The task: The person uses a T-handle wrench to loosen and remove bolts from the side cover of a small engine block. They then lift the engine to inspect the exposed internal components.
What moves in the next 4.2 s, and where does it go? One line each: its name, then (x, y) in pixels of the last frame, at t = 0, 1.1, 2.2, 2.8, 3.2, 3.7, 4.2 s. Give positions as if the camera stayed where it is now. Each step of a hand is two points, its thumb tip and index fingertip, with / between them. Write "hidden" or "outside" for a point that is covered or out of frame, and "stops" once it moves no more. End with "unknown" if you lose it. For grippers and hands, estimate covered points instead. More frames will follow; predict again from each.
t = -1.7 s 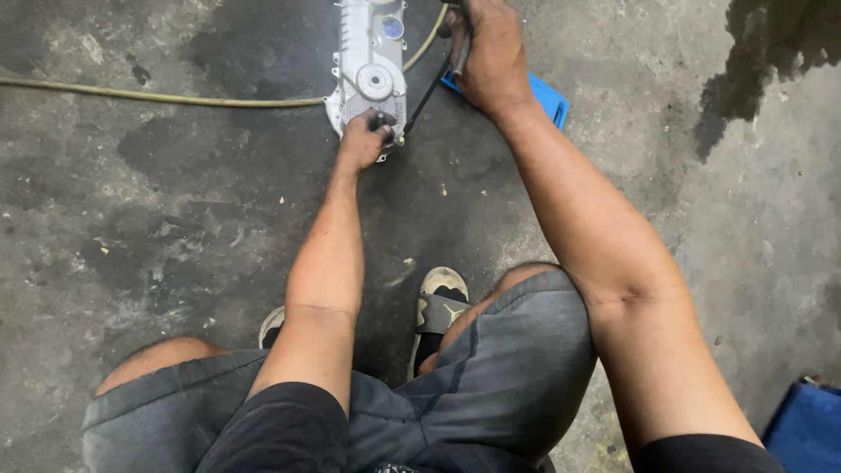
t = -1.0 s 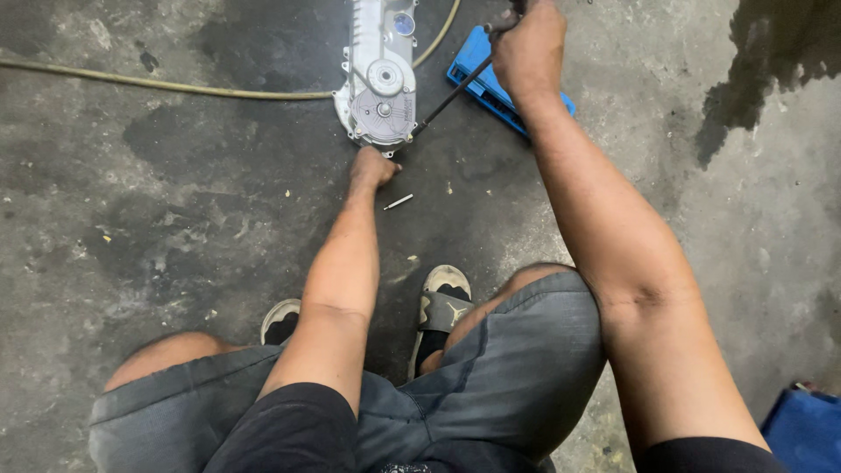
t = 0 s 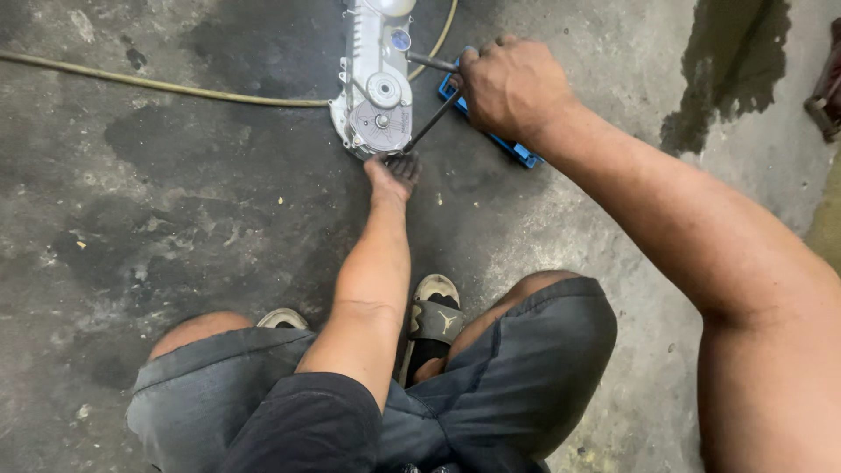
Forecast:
silver engine side cover: (380, 70) (385, 62) (394, 60) stops
T-handle wrench: (448, 104) (417, 109) (462, 75) (426, 76) (423, 72) (416, 94) (418, 97)
left hand: (382, 152)/(402, 151) (381, 119)/(363, 133) (444, 102)/(446, 86) (422, 97)/(429, 84) (422, 105)/(414, 89) (416, 115)/(409, 99) (411, 115)/(409, 103)
right hand: (463, 75)/(481, 72) (450, 109)/(422, 96) (473, 12)/outside (448, 70)/(450, 55) (442, 123)/(445, 94) (412, 116)/(417, 89) (412, 113)/(418, 98)

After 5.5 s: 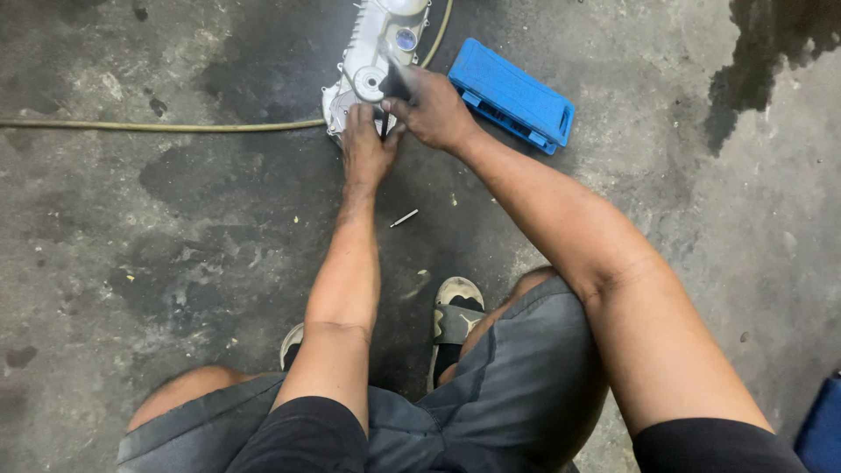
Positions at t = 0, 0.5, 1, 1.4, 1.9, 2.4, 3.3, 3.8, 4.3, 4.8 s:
silver engine side cover: (377, 60) (377, 60) (377, 60) (377, 60) (377, 60) (377, 60) (377, 60) (377, 60) (377, 60) (390, 44)
T-handle wrench: (390, 97) (396, 93) (392, 89) (391, 87) (390, 95) (385, 87) (398, 61) (484, 177) (506, 208) (506, 208)
left hand: (396, 127)/(379, 110) (393, 136)/(389, 118) (392, 134)/(380, 125) (392, 135)/(379, 129) (398, 139)/(377, 126) (393, 139)/(378, 123) (390, 148)/(379, 142) (330, 150)/(336, 150) (323, 150)/(342, 161) (351, 115)/(342, 137)
right hand: (385, 105)/(390, 84) (388, 101)/(394, 70) (384, 98)/(390, 72) (383, 96)/(390, 79) (381, 103)/(396, 76) (384, 102)/(392, 79) (406, 69)/(409, 43) (477, 155)/(484, 152) (403, 92)/(422, 101) (414, 61)/(391, 78)

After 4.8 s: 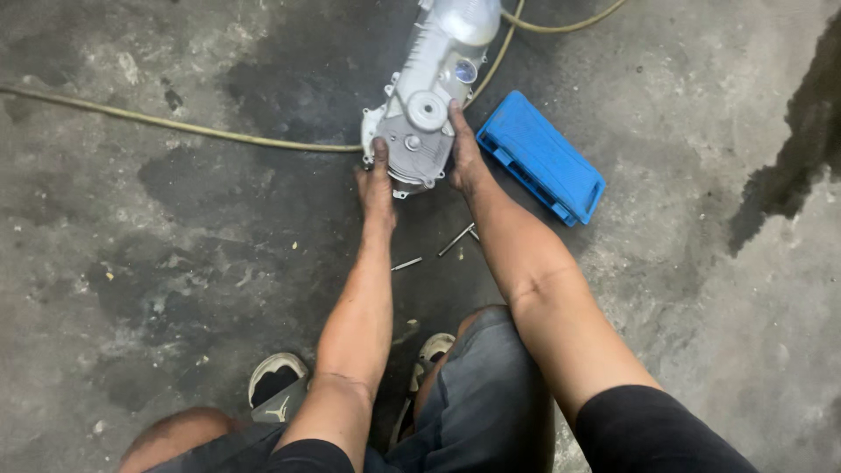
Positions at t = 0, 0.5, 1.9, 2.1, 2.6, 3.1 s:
silver engine side cover: (435, 84) (518, 37) (722, 181) (726, 178) (733, 190) (763, 214)
left hand: (379, 144)/(364, 159) (420, 121)/(420, 102) (425, 161)/(434, 102) (425, 162)/(437, 103) (428, 168)/(435, 103) (436, 185)/(439, 95)
right hand: (453, 103)/(426, 111) (543, 79)/(519, 62) (606, 264)/(572, 184) (609, 267)/(576, 182) (606, 268)/(568, 190) (601, 283)/(586, 186)

